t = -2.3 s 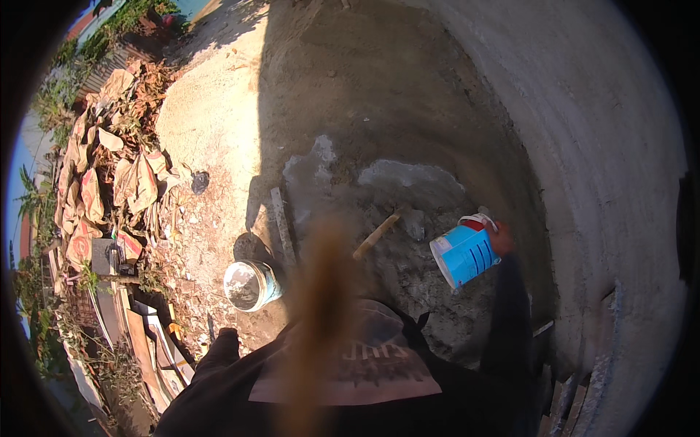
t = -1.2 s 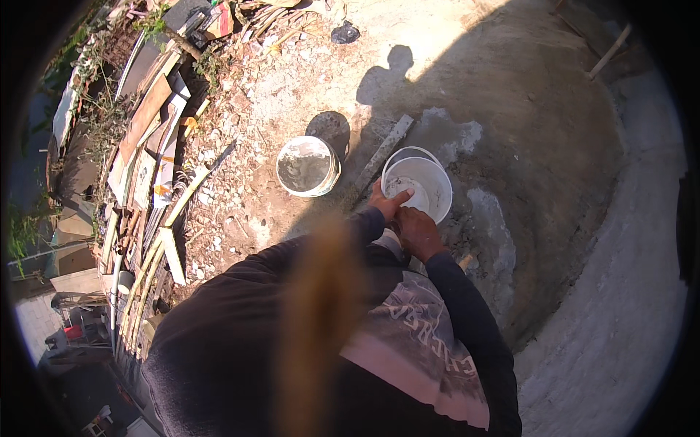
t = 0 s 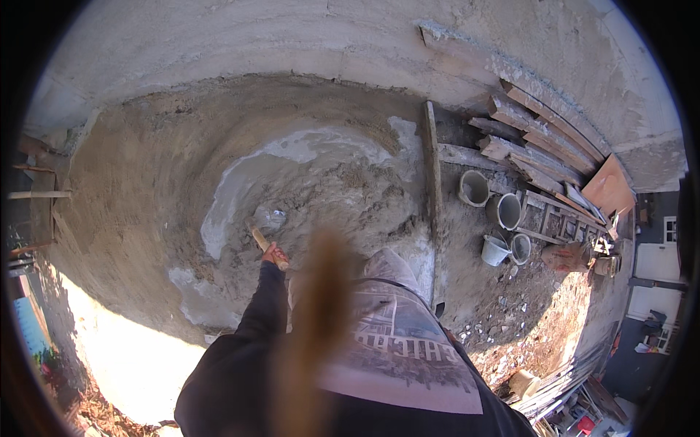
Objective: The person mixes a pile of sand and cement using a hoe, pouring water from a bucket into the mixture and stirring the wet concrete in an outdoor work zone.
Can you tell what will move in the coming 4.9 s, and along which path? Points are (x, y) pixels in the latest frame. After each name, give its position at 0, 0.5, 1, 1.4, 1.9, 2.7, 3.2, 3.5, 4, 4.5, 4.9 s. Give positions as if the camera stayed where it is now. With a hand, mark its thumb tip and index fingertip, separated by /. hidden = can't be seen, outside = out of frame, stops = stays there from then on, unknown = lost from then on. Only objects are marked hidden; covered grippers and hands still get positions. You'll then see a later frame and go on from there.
wooden-handled hoe: (262, 240) (315, 201) (377, 142) (355, 175) (301, 155) (309, 149) (309, 113) (332, 160) (328, 116) (366, 178) (371, 134)
left hand: (270, 242)/(269, 247) (339, 266)/(333, 269) (365, 211)/(357, 208) (329, 242)/(325, 238) (320, 225)/(319, 222) (359, 196)/(357, 201) (342, 160)/(339, 162) (373, 211)/(368, 216) (332, 175)/(324, 174) (371, 239)/(364, 241) (364, 193)/(358, 193)
right hand: (424, 334)/(425, 332) (372, 213)/(372, 220) (370, 148)/(372, 151) (342, 184)/(345, 185) (305, 163)/(311, 165) (313, 167)/(317, 164) (307, 120)/(313, 119) (330, 176)/(337, 176) (322, 126)/(324, 128) (359, 185)/(365, 188) (365, 147)/(366, 151)

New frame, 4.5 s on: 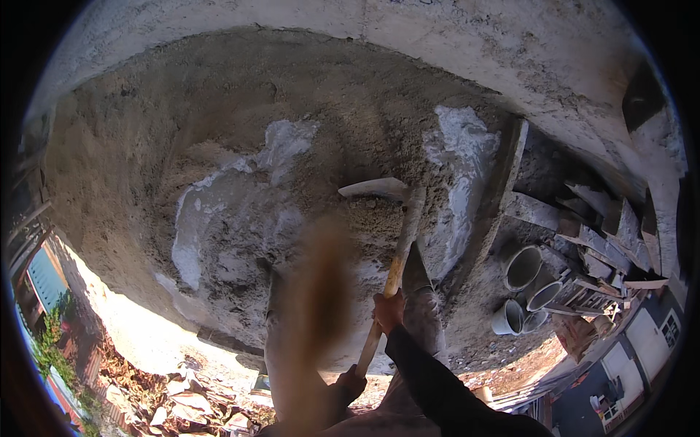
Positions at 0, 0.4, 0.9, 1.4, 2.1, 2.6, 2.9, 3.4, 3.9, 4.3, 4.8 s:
wooden-handled hoe: (397, 265) (433, 178) (461, 240) (371, 227) (310, 186) (359, 278) (451, 210) (303, 286) (377, 208) (252, 309) (142, 332)
left hand: (367, 370)/(361, 361) (386, 288)/(379, 277) (389, 358)/(385, 352) (338, 332)/(332, 330) (323, 300)/(317, 298) (328, 396)/(322, 386) (438, 300)/(428, 301) (256, 395)/(254, 385) (355, 311)/(349, 307) (241, 400)/(243, 387) (208, 424)/(201, 405)
right hand: (380, 287)/(389, 284) (416, 190)/(416, 197) (443, 256)/(450, 251) (351, 231)/(364, 227) (311, 186)/(328, 176) (330, 298)/(344, 290) (438, 189)/(442, 191) (283, 295)/(293, 292) (362, 197)/(369, 198) (244, 309)/(250, 310) (120, 236)/(124, 249)

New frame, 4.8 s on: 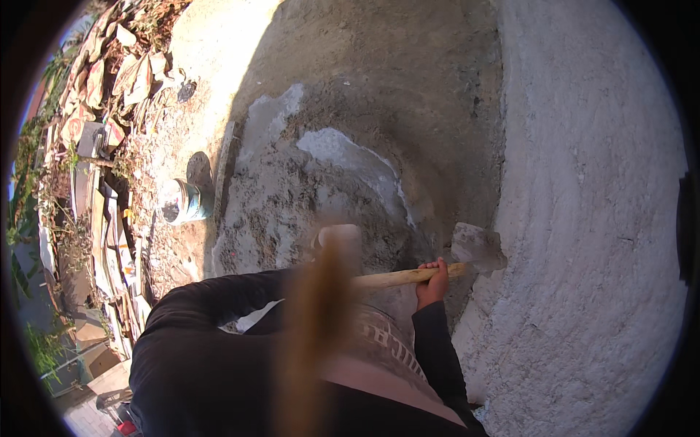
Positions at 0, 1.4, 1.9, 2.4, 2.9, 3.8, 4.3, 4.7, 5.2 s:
wooden-handled hoe: (410, 276) (234, 287) (236, 283) (258, 303) (248, 328) (238, 310) (262, 316) (248, 330) (226, 316)
left hand: (334, 292)/(337, 279) (287, 347)/(287, 341) (274, 298)/(277, 298) (315, 310)/(320, 310) (271, 316)/(274, 317) (266, 309)/(271, 310) (316, 344)/(321, 342) (272, 325)/(275, 327) (291, 358)/(294, 356)
right hand: (442, 257)/(438, 264) (236, 292)/(239, 289) (238, 284)/(241, 280) (258, 319)/(258, 314) (248, 328)/(245, 322) (240, 311)/(241, 304) (264, 331)/(265, 324) (247, 327)/(247, 321) (227, 332)/(231, 325)

